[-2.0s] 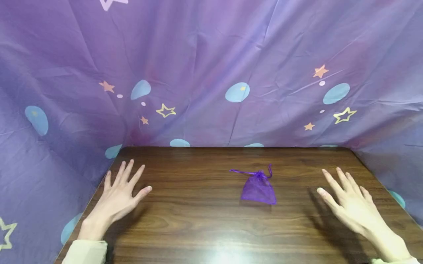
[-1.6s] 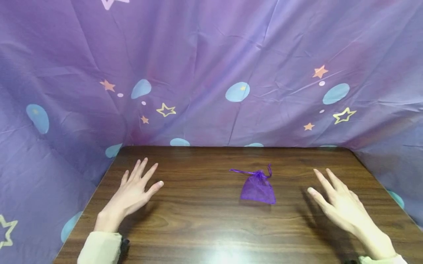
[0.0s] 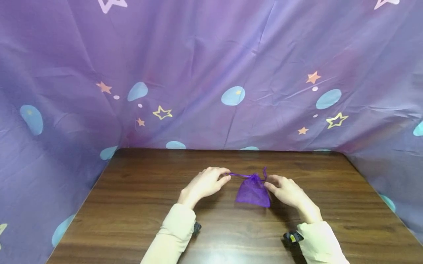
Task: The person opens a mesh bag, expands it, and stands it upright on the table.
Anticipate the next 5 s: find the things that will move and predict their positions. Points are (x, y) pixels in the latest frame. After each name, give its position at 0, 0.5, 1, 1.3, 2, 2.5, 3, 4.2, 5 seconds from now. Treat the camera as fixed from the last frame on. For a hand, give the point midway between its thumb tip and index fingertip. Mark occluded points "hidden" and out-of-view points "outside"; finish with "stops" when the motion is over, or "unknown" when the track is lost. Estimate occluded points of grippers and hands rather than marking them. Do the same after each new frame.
purple mesh drawstring bag: (253, 191) (253, 192) (245, 195) (232, 193) (231, 191) (232, 190) stops
left hand: (236, 173) (248, 176) (245, 178) (238, 174) (233, 173) (231, 172) stops
right hand: (270, 178) (262, 179) (252, 176) (242, 175) (239, 173) (239, 171) (241, 171) (244, 170) (244, 170)

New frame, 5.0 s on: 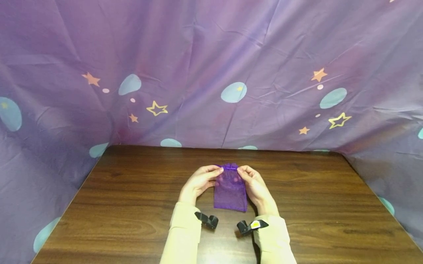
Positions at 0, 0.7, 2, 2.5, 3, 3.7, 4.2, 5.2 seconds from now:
purple mesh drawstring bag: (231, 189) (230, 188) (229, 186) (230, 185) (231, 185) (231, 185) (230, 188) (225, 196)

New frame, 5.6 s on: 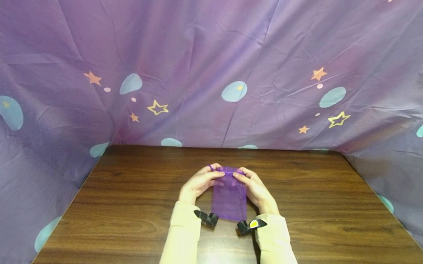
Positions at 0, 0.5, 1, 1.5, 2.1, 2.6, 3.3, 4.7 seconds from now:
purple mesh drawstring bag: (229, 195) (230, 195) (230, 196) (230, 197) (231, 194) (229, 187) (226, 181) (230, 177)
right hand: (241, 174) (248, 168) (249, 168) (251, 168) (245, 171) (245, 166) (242, 165) (243, 168)

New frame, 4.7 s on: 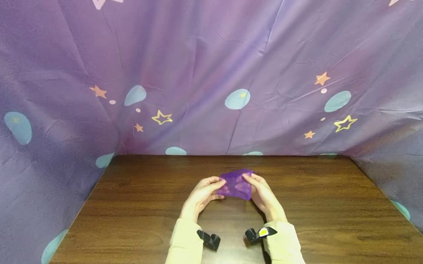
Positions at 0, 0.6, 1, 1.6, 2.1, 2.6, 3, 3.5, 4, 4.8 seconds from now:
purple mesh drawstring bag: (235, 185) (226, 180) (231, 171) (229, 170) (229, 169) (227, 168) (227, 173) (224, 181) (228, 178) (223, 177)
left hand: (231, 181) (223, 170) (224, 170) (219, 166) (219, 163) (219, 162) (225, 164) (226, 167) (230, 164) (224, 166)
right hand: (248, 175) (239, 183) (246, 172) (244, 170) (243, 170) (243, 171) (246, 159) (226, 168) (232, 167) (230, 166)

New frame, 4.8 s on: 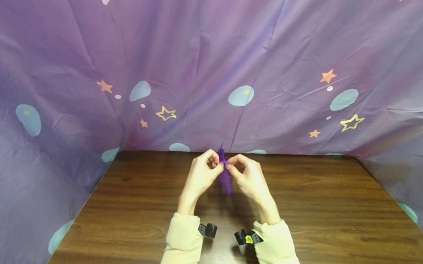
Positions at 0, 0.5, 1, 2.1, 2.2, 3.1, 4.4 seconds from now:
purple mesh drawstring bag: (225, 174) (228, 176) (226, 172) (225, 174) (225, 173) (228, 172) (228, 165)

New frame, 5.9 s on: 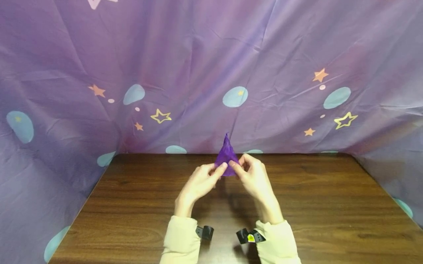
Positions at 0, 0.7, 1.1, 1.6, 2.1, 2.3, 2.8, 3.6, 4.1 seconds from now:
left hand: (229, 170) (228, 171) (227, 168) (228, 169) (231, 170) (232, 170) (230, 171) (224, 169) (233, 161)

